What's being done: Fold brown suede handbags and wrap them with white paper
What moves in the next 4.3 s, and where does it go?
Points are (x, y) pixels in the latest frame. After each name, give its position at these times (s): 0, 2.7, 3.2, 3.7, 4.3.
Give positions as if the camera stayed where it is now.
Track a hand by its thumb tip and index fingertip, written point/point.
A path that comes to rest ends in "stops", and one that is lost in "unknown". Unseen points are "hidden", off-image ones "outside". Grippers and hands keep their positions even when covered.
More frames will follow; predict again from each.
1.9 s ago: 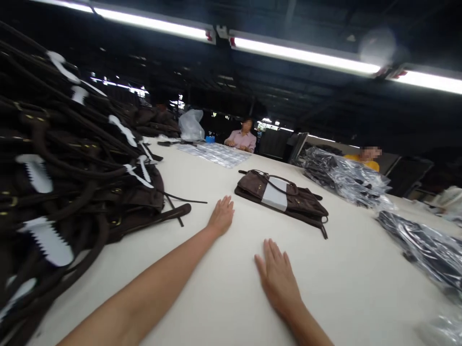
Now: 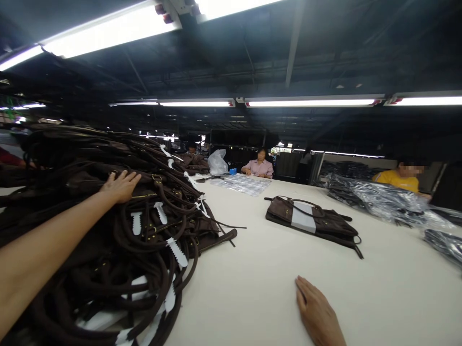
brown suede handbag: (115, 187) hidden hidden (124, 156) (161, 253)
right hand: (301, 295)/(296, 282) (291, 274)/(287, 265) (287, 271)/(289, 264) (291, 276)/(287, 264) (314, 285)/(296, 286)

